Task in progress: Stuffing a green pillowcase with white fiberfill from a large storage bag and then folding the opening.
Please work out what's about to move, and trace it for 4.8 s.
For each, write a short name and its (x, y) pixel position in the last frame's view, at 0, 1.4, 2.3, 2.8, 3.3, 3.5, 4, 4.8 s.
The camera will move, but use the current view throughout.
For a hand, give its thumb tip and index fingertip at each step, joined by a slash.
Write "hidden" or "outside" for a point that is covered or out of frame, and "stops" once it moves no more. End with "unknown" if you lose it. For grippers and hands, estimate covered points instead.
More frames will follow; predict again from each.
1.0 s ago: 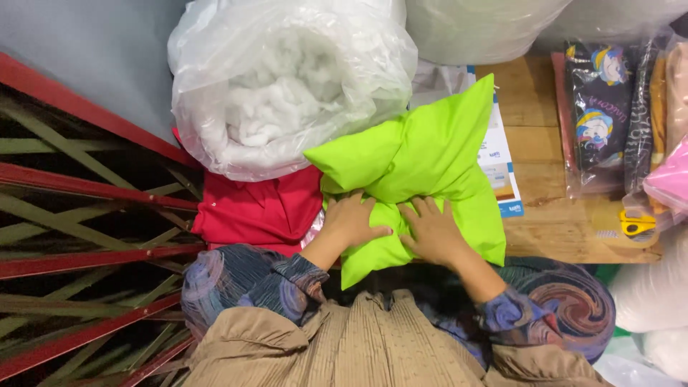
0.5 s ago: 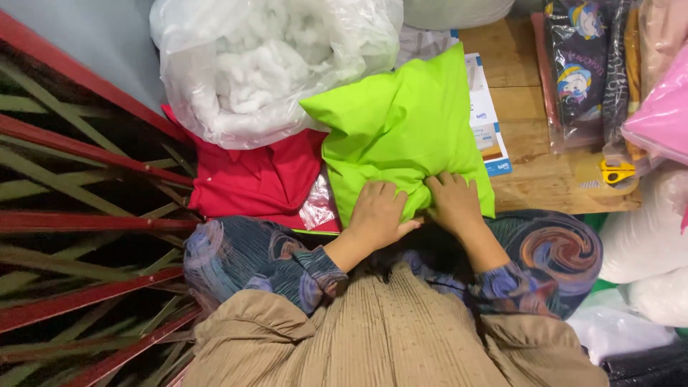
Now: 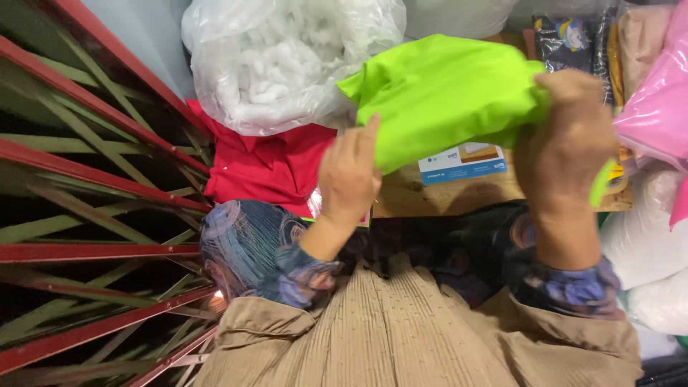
lime green stuffed pillow: (449, 97) (422, 156) (421, 162) (420, 153) (520, 46) (480, 104) (462, 130) (455, 112)
left hand: (367, 156)/(373, 115) (414, 186)/(410, 163) (427, 119)/(436, 87) (414, 114)/(413, 106) (397, 97)/(387, 76) (386, 153)/(381, 131) (356, 161)/(366, 127) (373, 126)/(365, 110)
right hand: (537, 109)/(539, 77) (445, 153)/(445, 143) (464, 150)/(467, 129) (432, 172)/(433, 164) (612, 107)/(660, 69) (527, 134)/(565, 72) (478, 153)/(476, 100) (538, 93)/(583, 44)

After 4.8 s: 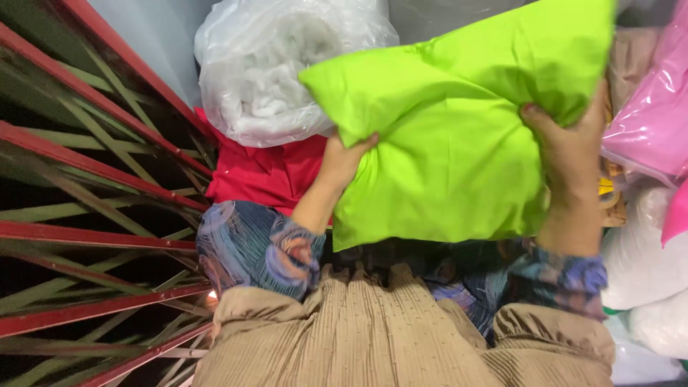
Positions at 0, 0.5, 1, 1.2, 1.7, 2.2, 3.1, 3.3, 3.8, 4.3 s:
lime green stuffed pillow: (451, 129) (426, 161) (421, 169) (422, 168) (431, 140) (494, 120) (410, 188) (413, 185) (429, 184) (504, 80)
left hand: (374, 140)/(366, 125) (409, 178)/(401, 156) (401, 179)/(397, 161) (363, 182)/(351, 167) (428, 133)/(409, 88) (431, 71)/(422, 18) (402, 184)/(395, 166) (401, 170)/(399, 158) (422, 159)/(405, 140) (383, 118)/(386, 110)
right hand: (529, 113)/(569, 68) (411, 170)/(422, 154) (411, 174)/(425, 155) (405, 222)/(415, 191) (486, 180)/(488, 164) (594, 85)/(581, 52) (416, 179)/(422, 170) (420, 174)/(428, 162) (471, 151)/(486, 145) (612, 94)/(627, 75)

